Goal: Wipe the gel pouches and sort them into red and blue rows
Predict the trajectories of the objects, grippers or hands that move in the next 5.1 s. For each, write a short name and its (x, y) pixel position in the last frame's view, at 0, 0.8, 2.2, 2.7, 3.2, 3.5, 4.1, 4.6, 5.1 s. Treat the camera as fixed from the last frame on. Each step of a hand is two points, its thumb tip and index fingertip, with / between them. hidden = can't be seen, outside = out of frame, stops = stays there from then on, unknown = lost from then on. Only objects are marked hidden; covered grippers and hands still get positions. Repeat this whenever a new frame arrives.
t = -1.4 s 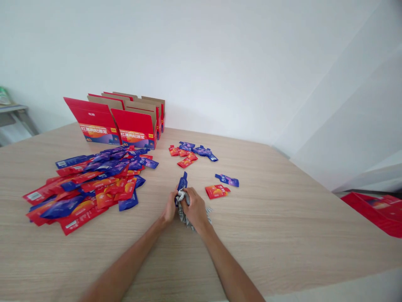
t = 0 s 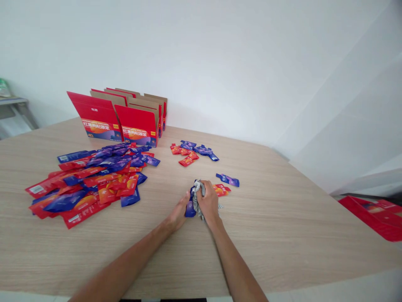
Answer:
striped gray and white cloth: (198, 200) (196, 201) (190, 203) (190, 203) (189, 203) (189, 203) (199, 214) (192, 219) hidden
blue gel pouch: (191, 204) (190, 202) (178, 188) (133, 160) (119, 148) hidden hidden hidden hidden
left hand: (192, 190)/(198, 192) (190, 190)/(195, 190) (172, 181)/(183, 179) (118, 156)/(132, 150) (129, 147)/(120, 149) (136, 154)/(134, 154) (234, 190)/(243, 184) (227, 179)/(225, 177) (232, 180)/(230, 171)
right hand: (199, 187)/(196, 184) (197, 188)/(194, 185) (191, 190)/(188, 187) (191, 191)/(188, 188) (188, 193)/(186, 187) (187, 194)/(185, 188) (171, 211)/(166, 205) (171, 209)/(169, 200) unknown

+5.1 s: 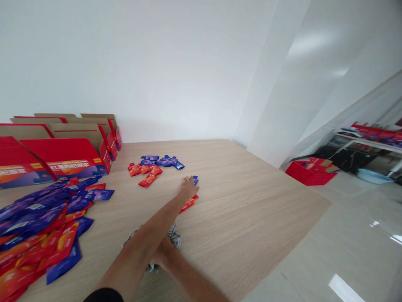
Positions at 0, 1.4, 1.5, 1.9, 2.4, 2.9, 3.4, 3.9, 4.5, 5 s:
striped gray and white cloth: hidden (142, 250) (142, 250) (166, 222) (150, 245) (150, 244) (163, 225) (161, 230) (148, 245) (157, 228)
blue gel pouch: (193, 180) (133, 213) (138, 215) (159, 224) (143, 212) (141, 213) (155, 222) (154, 216) (136, 217) (134, 214)
left hand: (199, 187)/(196, 177) (132, 217)/(141, 215) unknown

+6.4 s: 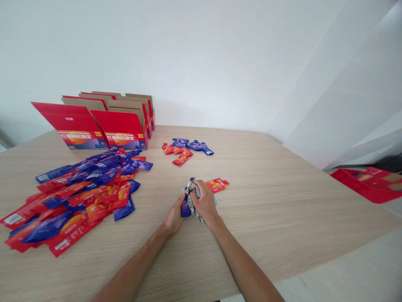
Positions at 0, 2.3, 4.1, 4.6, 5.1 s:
striped gray and white cloth: (193, 200) (185, 213) (184, 208) (191, 198) (183, 205)
blue gel pouch: (207, 150) (207, 150) (201, 160) (188, 180) (183, 184)
right hand: (192, 190)/(188, 186) (180, 205)/(175, 200) (173, 204)/(172, 197) (188, 193)/(184, 188) (181, 199)/(176, 194)

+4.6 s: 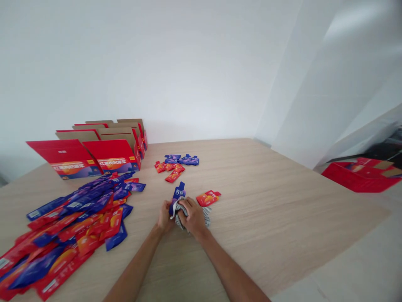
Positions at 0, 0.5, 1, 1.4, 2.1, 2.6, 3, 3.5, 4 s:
striped gray and white cloth: (183, 216) (176, 224) (183, 219) (186, 214) (178, 225) (184, 217) (181, 225) (188, 216) (187, 217)
blue gel pouch: (178, 198) (172, 203) (172, 208) (177, 216) (162, 205) (164, 207) (169, 208) (169, 224) (168, 223)
left hand: (173, 202)/(174, 206) (170, 205)/(176, 205) (173, 207)/(178, 206) (177, 209)/(181, 209) (166, 205)/(173, 199) (164, 202)/(169, 194) (173, 205)/(178, 199) (178, 207)/(184, 205) (177, 207)/(183, 206)
right hand: (180, 211)/(175, 206) (174, 218)/(168, 213) (180, 211)/(175, 206) (184, 205)/(180, 201) (176, 217)/(170, 214) (184, 209)/(180, 207) (179, 215)/(173, 213) (187, 205)/(183, 202) (185, 207)/(180, 205)

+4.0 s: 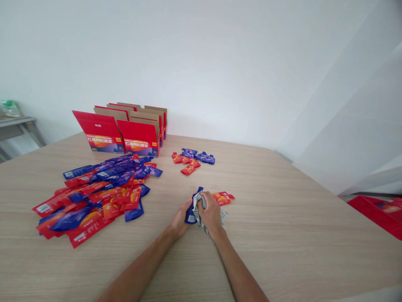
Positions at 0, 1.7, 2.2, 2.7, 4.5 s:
striped gray and white cloth: (201, 210) (187, 226) (185, 222) (185, 222) (192, 212)
blue gel pouch: (192, 209) (125, 160) hidden hidden hidden
red gel pouch: (188, 169) (188, 169) (188, 169) (189, 166) (186, 204)
left hand: (194, 198)/(198, 198) (132, 164)/(129, 162) (151, 161)/(150, 160) (194, 170)/(191, 163) (188, 201)/(191, 203)
right hand: (200, 200)/(196, 197) (182, 218)/(176, 214) (178, 218)/(174, 212) (175, 218)/(173, 211) (193, 206)/(188, 202)

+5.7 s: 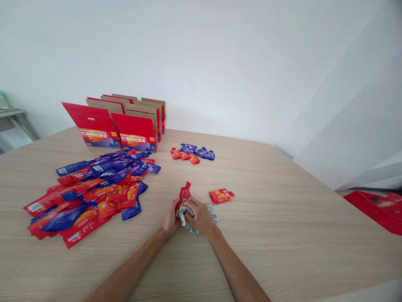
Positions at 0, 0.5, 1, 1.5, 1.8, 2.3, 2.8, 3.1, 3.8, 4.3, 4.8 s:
striped gray and white cloth: (188, 218) (197, 209) (194, 209) (184, 223) (192, 212) (191, 215) (194, 210) (189, 218) (188, 219) (194, 211) (182, 223)
red gel pouch: (183, 199) (188, 212) (187, 208) (182, 198) (179, 198) (177, 204) (187, 218) (182, 208) (183, 207) (185, 220) (182, 199)
left hand: (181, 196)/(184, 202) (190, 201)/(191, 204) (188, 200)/(190, 203) (178, 195)/(181, 201) (179, 193)/(184, 190) (176, 190)/(181, 184) (189, 200)/(196, 203) (182, 194)/(191, 195) (184, 195)/(193, 195) (187, 200)/(195, 202) (178, 191)/(187, 188)
right hand: (187, 211)/(181, 209) (197, 200)/(192, 197) (194, 204)/(188, 200) (183, 216)/(177, 213) (194, 206)/(189, 204) (191, 209)/(185, 207) (193, 203)/(188, 199) (187, 210)/(181, 206) (186, 210)/(180, 207) (193, 203)/(187, 199) (180, 215)/(175, 213)

